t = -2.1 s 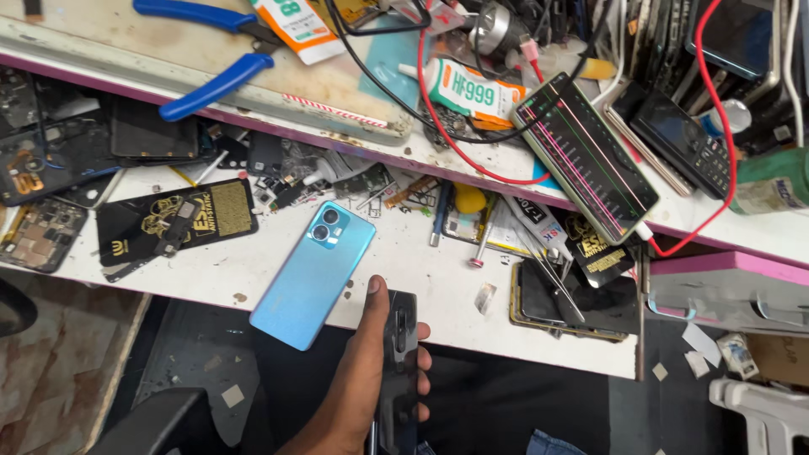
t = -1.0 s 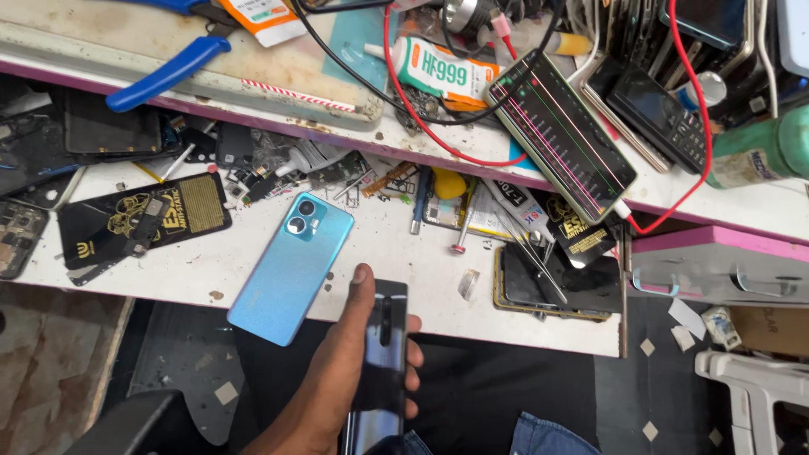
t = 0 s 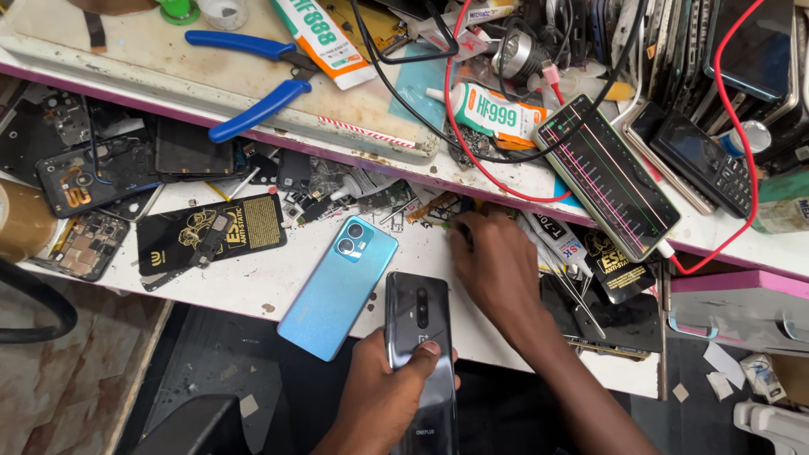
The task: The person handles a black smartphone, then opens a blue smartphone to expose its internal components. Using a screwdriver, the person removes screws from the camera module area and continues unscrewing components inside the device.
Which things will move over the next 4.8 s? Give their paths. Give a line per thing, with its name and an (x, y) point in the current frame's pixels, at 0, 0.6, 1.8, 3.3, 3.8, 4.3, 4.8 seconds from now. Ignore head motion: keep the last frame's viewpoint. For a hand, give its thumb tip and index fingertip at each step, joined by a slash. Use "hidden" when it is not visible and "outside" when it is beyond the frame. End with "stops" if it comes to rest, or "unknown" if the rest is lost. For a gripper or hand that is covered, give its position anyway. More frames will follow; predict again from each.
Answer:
black OnePlus smartphone: (421, 364) (414, 339) (422, 354) (446, 372) (474, 371) (478, 373) (461, 355)
green rubber band: hidden (469, 292) (458, 350) (573, 334) (515, 342) (475, 390) (463, 339)
left hand: (436, 344)/(440, 345) (425, 317)/(431, 320) (446, 339)/(449, 331) (472, 363)/(475, 354) (481, 394)/(464, 369) (469, 405)/(455, 359) (470, 356)/(460, 325)
right hand: (457, 237)/(462, 221) (470, 302)/(473, 302) (476, 353)/(473, 345) (555, 363)/(537, 299) (498, 377)/(476, 325) (464, 420)/(446, 355) (502, 405)/(484, 325)

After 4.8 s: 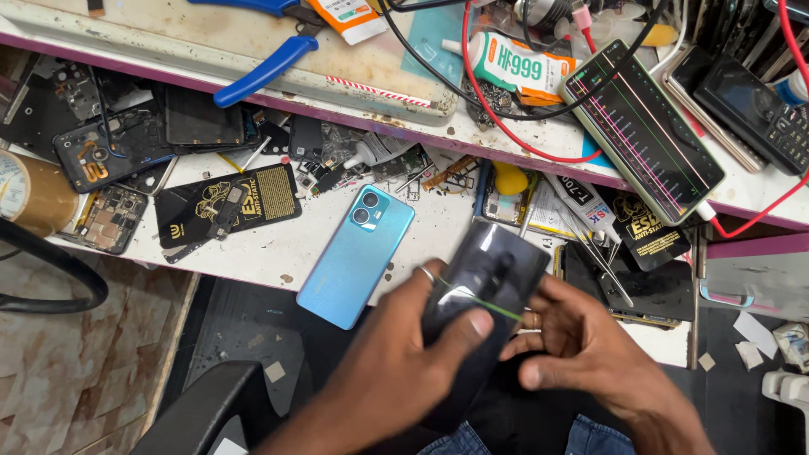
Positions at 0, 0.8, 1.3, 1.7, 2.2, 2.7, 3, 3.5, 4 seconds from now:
black OnePlus smartphone: (478, 318) (451, 301) (445, 315) (433, 295) (435, 277) (445, 270) (467, 282) (521, 349) (467, 318)
green rubber band: (480, 302) (451, 282) (471, 303) (466, 259) (514, 238) (491, 251) (503, 272) (509, 350) (468, 288)
left hand: (488, 320)/(478, 289) (467, 301)/(428, 264) (452, 307)/(419, 276) (442, 268)/(445, 254) (435, 241)/(444, 239) (452, 273)/(437, 255) (476, 284)/(463, 259) (500, 380)/(493, 342) (479, 299)/(479, 299)
right hand: (521, 370)/(504, 290) (481, 304)/(488, 292) (490, 319)/(499, 309) (573, 302)/(565, 298) (744, 274)/(748, 276) (741, 254)/(635, 189) (654, 263)/(563, 194) (485, 309)/(454, 271) (559, 327)/(566, 351)

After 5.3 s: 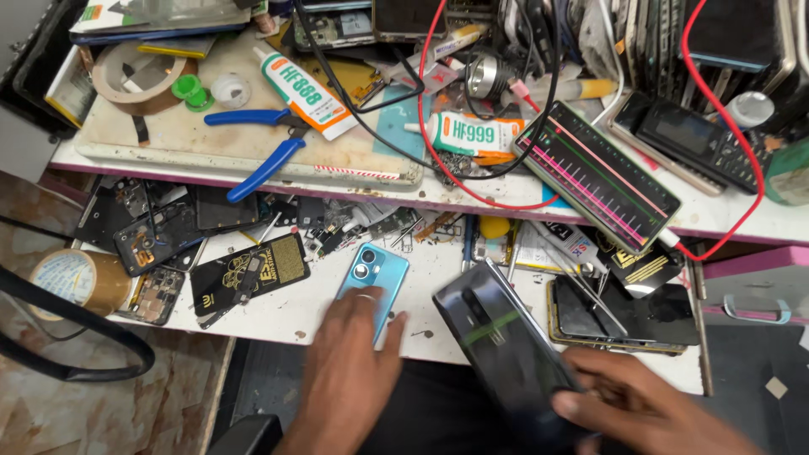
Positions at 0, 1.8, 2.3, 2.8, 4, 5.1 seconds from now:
black OnePlus smartphone: (508, 356) outside outside outside hidden hidden
green rubber band: (490, 329) outside outside outside hidden hidden
blue smartphone: (372, 284) hidden hidden hidden (438, 343) (430, 366)
right hand: (570, 409)/(566, 368) (807, 28)/(771, 21) outside outside (455, 387)/(453, 329) (444, 403)/(432, 329)

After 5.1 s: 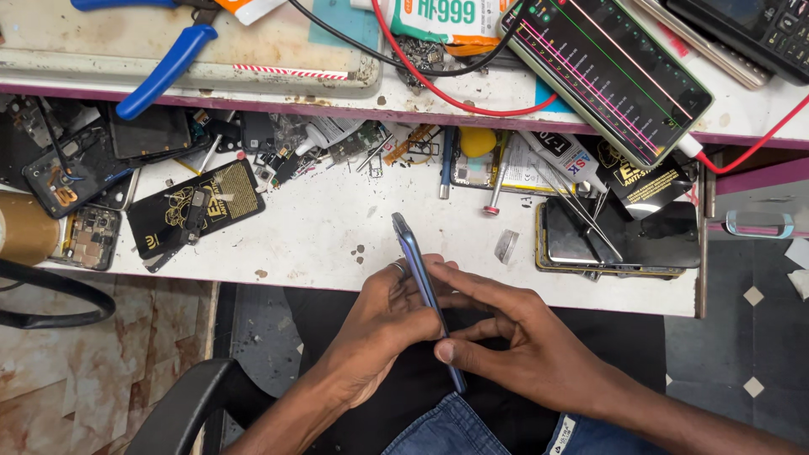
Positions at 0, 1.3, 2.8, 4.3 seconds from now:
blue smartphone: (429, 303) (476, 253) (473, 306) (391, 334)
phone back cover with grey inside: hidden (397, 270) (380, 222) (353, 220)
silver screwdriver with pink cap: (499, 179) (499, 179) (499, 179) (516, 183)
left hand: (437, 318)/(446, 270) (382, 259)/(400, 253) (363, 236)/(443, 227) (295, 234)/(419, 233)
right hand: (445, 348)/(428, 263) (500, 267)/(484, 222) (517, 316)/(498, 262) (510, 229)/(506, 208)

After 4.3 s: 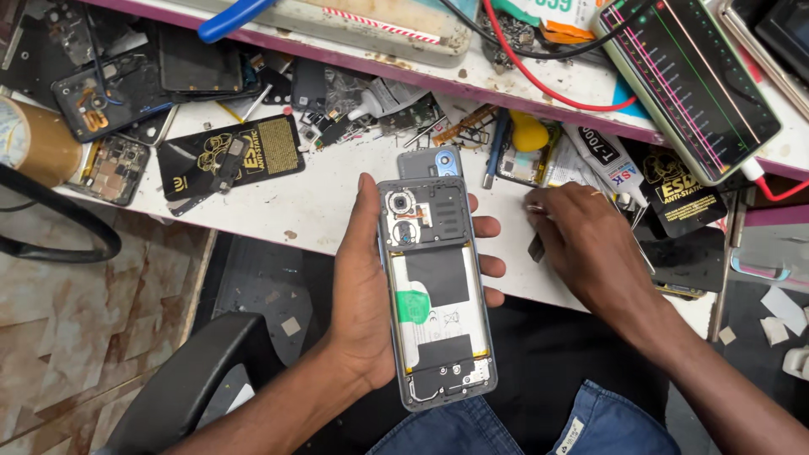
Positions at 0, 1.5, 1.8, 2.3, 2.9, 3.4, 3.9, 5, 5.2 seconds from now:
blue smartphone: (436, 293) (424, 289) (423, 288) (431, 295) (451, 312) (446, 311) (438, 304) stops
silver screwdriver with pink cap: (544, 181) (621, 241) (563, 234) (605, 223) (607, 275) (578, 272) (550, 257) (539, 228) (535, 231)
left hand: (358, 180)/(475, 202) (348, 174)/(458, 199) (346, 173)/(459, 196) (367, 178)/(478, 200) (401, 198)/(503, 225) (393, 205)/(490, 227) (387, 198)/(472, 229) (378, 196)/(464, 227) (379, 194)/(461, 229)
right hand: (537, 220)/(537, 200) (601, 229)/(606, 224) (568, 232)/(580, 220) (588, 222)/(635, 205) (587, 275)/(647, 262) (534, 265)/(596, 265) (533, 268)/(562, 256) (534, 235)/(545, 207) (530, 242)/(541, 209)

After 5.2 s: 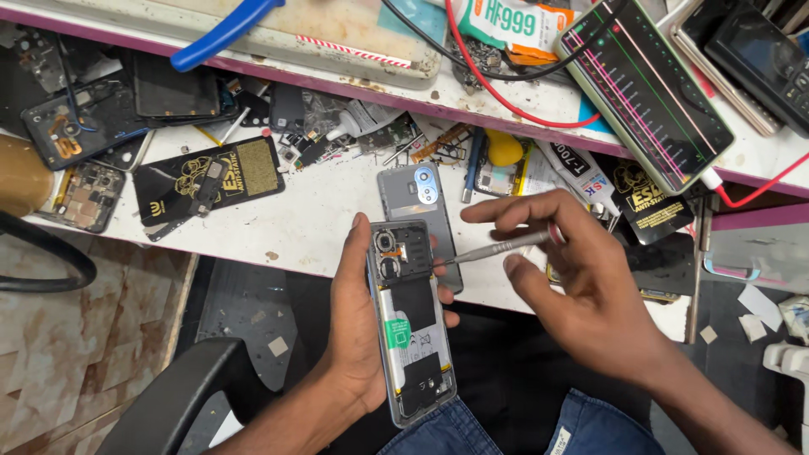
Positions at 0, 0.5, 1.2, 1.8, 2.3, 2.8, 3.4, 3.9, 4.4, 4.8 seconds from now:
silver screwdriver with pink cap: (503, 246) (507, 247) (513, 244) (511, 248) (509, 245) (515, 241) (499, 235) (519, 224) (513, 237) (515, 242)
left hand: (354, 215)/(437, 245) (351, 218)/(436, 247) (353, 217)/(436, 246) (352, 216)/(440, 249) (356, 221)/(441, 253) (355, 220)/(440, 250) (365, 218)/(440, 238) (365, 215)/(430, 238) (372, 222)/(449, 247) (376, 220)/(449, 246)
right hand: (501, 256)/(510, 224) (508, 254)/(517, 226) (505, 249)/(520, 224) (504, 251)/(516, 225) (502, 251)/(514, 223) (510, 240)/(522, 217) (489, 240)/(499, 222) (513, 227)/(527, 211) (506, 237)/(521, 219) (496, 241)/(522, 227)

